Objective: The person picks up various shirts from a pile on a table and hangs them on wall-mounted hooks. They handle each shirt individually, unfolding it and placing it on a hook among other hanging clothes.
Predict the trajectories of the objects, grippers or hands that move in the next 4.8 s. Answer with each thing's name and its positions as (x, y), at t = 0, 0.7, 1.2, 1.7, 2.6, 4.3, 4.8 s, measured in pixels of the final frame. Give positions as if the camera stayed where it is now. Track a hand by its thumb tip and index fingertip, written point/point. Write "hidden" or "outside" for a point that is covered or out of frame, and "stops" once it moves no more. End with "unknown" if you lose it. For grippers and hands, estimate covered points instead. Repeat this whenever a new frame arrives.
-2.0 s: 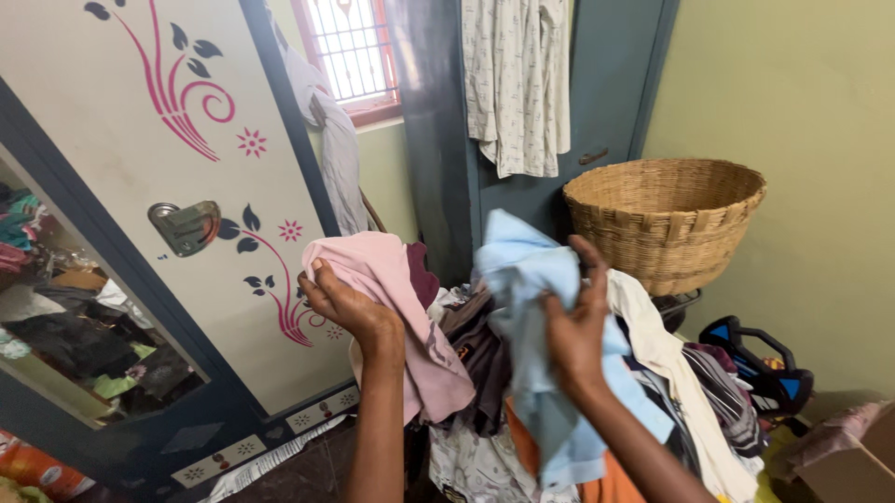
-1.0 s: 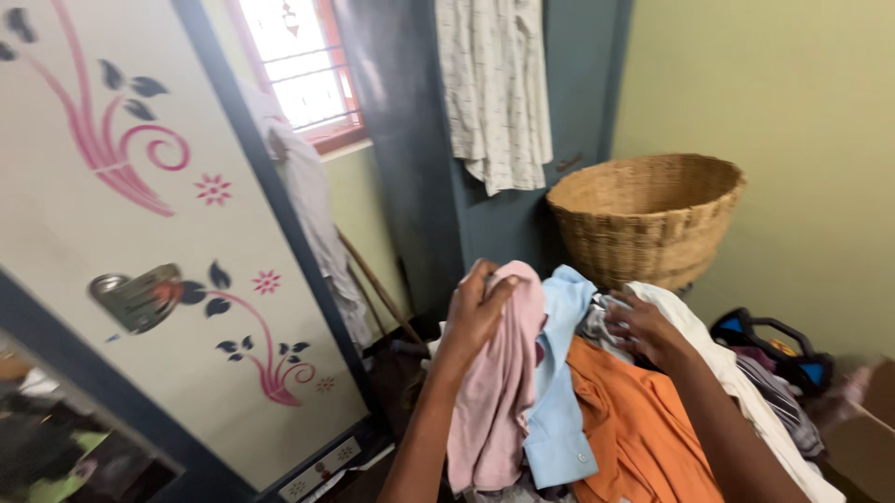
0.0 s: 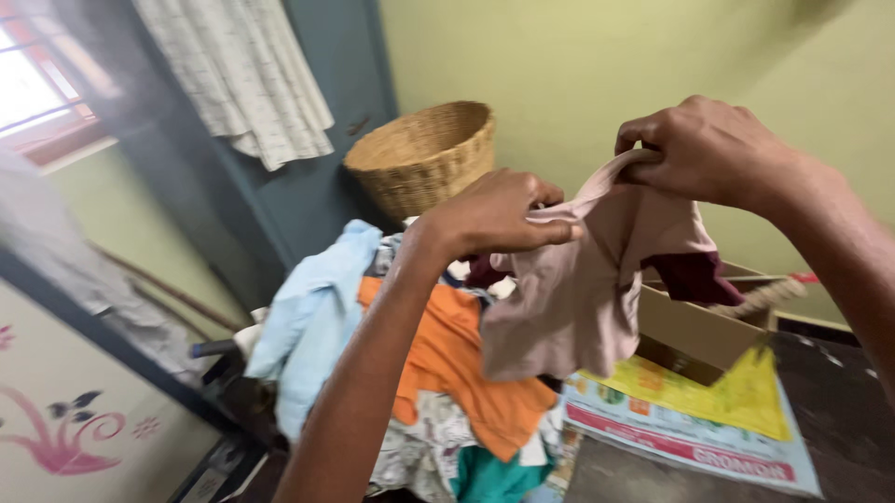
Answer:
pink T-shirt with maroon sleeves: (594, 272) (881, 243) outside outside outside outside outside
left hand: (562, 231)/(544, 215) outside/(871, 120) outside outside outside outside unknown
right hand: (629, 177)/(630, 159) outside outside outside outside unknown

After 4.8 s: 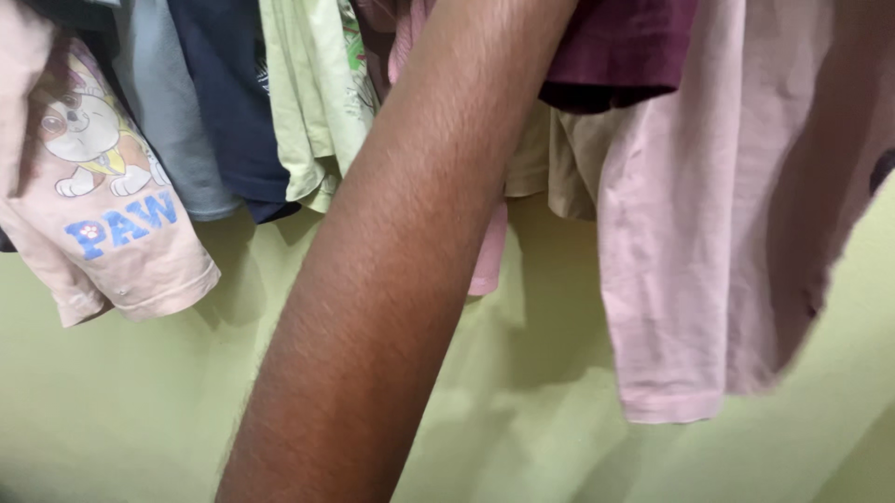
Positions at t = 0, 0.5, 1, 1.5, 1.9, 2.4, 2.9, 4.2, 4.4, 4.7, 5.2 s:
pink T-shirt with maroon sleeves: (642, 198) (811, 35) outside outside outside outside outside outside outside hidden hidden

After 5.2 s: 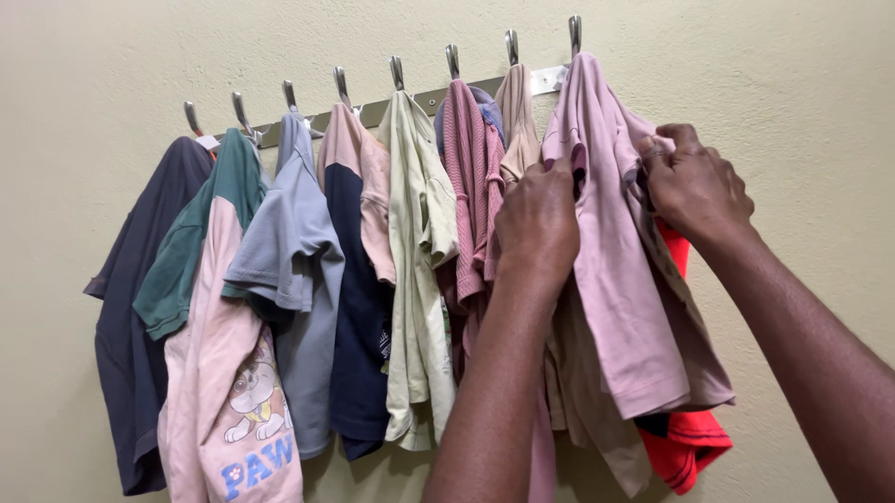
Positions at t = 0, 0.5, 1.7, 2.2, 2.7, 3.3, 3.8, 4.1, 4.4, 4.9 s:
left hand: (554, 197)/(559, 176) (474, 229)/(484, 233) unknown
right hand: (644, 149)/(663, 142) (676, 145)/(718, 118) unknown

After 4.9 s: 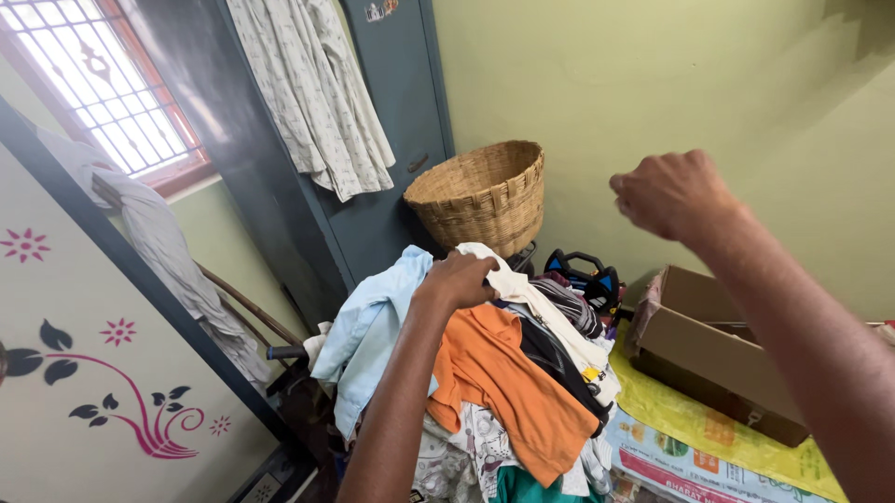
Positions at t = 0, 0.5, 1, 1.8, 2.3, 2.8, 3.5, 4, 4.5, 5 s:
grey-blue T-shirt with navy sleeves: (459, 272) (459, 272) (459, 272) (459, 272) (490, 249) (522, 258) (528, 269) (527, 255) (490, 301) (495, 297)
cream garment with yellow print: (545, 310) (545, 310) (545, 310) (561, 289) (547, 239) (541, 182) (541, 182) (541, 182) (519, 229) (499, 267)
left hand: (495, 298)/(495, 268) (481, 321)/(477, 298) (458, 291)/(444, 285) (485, 288)/(470, 261) (490, 283)/(488, 271) (491, 281)/(486, 274) (506, 274)/(489, 253) (503, 278)/(488, 267) (496, 297)/(481, 288) (496, 296)/(481, 286)
right hand: (622, 201)/(636, 198) (547, 259)/(549, 258) (502, 277)/(502, 273) (524, 267)/(529, 269) (504, 276)/(511, 258) (546, 264)/(547, 274) (532, 244)/(531, 258) (522, 202)/(511, 213) (493, 254)/(497, 238) (497, 259)/(496, 261)

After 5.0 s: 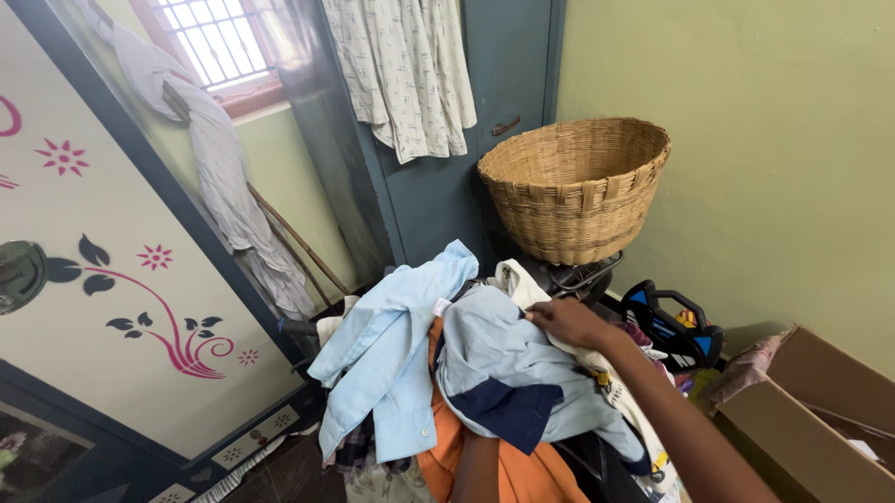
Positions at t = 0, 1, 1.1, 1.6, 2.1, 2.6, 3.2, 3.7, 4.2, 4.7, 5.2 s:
grey-blue T-shirt with navy sleeves: (515, 366) (509, 410) (500, 410) (505, 376) outside outside outside outside outside outside outside
left hand: (516, 366)/(499, 345) (519, 364)/(504, 340) (516, 367)/(503, 343) (509, 440)/(470, 385) (533, 466)/(534, 428) (618, 416)/(613, 399) outside outside outside outside outside
right hand: (528, 315)/(527, 311) (471, 362)/(471, 324) (478, 342)/(476, 309) (596, 215)/(637, 189) (620, 347)/(692, 325) outside outside outside outside unknown

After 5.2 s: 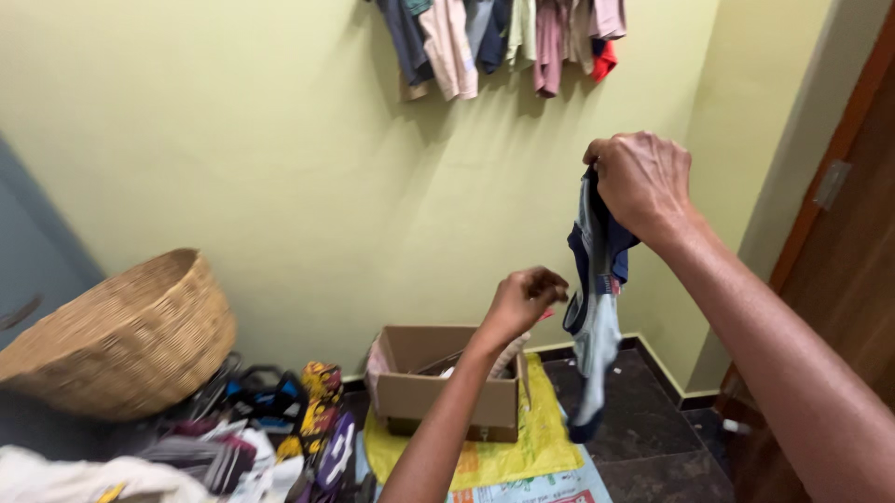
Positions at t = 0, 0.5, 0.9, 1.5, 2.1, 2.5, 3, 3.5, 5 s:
grey-blue T-shirt with navy sleeves: (598, 293) (603, 218) (633, 187) (628, 185) (648, 138) (649, 97) (632, 52) (605, 7) outside
left hand: (558, 292)/(564, 284) (614, 234)/(594, 199) (596, 168)/(592, 176) (648, 112)/(650, 115) (656, 75)/(651, 70) (653, 34)/(651, 34) (624, 7)/(619, 4) outside outside
right hand: (608, 166)/(593, 164) (633, 109)/(622, 106) (690, 87)/(680, 89) (680, 84)/(686, 86) (669, 74)/(670, 84) (662, 31)/(659, 41) outside outside outside

